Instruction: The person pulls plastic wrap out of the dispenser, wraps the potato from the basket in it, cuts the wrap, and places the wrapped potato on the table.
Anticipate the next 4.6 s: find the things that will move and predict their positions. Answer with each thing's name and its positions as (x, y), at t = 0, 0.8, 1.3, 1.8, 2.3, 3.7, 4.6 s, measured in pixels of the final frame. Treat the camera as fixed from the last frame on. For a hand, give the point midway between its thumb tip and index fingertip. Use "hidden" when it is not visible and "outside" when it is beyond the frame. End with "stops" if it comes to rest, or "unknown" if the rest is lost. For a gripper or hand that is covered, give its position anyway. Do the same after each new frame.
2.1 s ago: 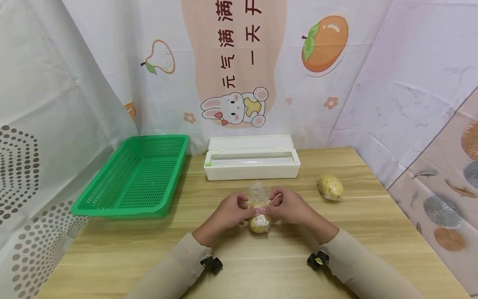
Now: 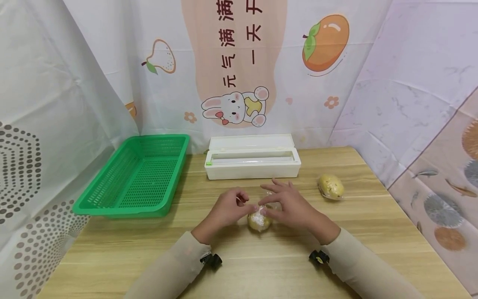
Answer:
left hand: (251, 206) (248, 212) (247, 222) (246, 222) (251, 219) (256, 207) (257, 207)
right hand: (258, 210) (270, 209) (268, 207) (273, 214) (270, 219) (262, 212) (260, 210)

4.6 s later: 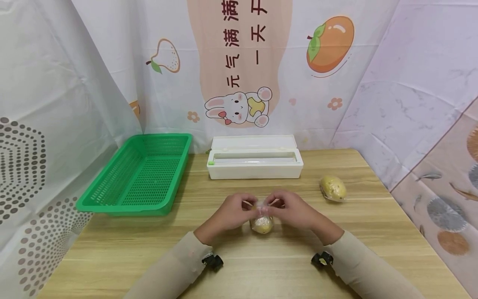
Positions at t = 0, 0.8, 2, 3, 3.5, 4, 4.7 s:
plastic-wrapped yellow potato: (261, 220) (262, 224) (264, 222) (262, 205) (261, 206) (262, 210) (262, 210)
left hand: (259, 207) (259, 210) (257, 214) (252, 200) (253, 200) (253, 207) (254, 206)
right hand: (262, 211) (265, 212) (268, 211) (267, 202) (265, 203) (268, 205) (271, 205)

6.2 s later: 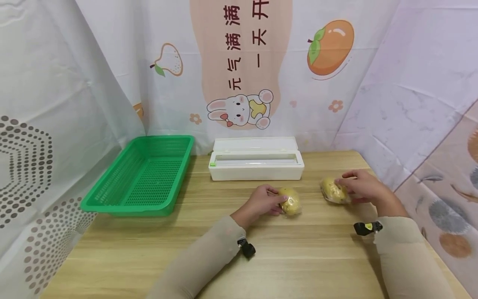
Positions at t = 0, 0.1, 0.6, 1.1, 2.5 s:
plastic-wrapped yellow potato: (289, 201) (292, 200) (306, 195) (318, 192) (321, 191)
left hand: (283, 197) (287, 197) (301, 191) (312, 188) (316, 188)

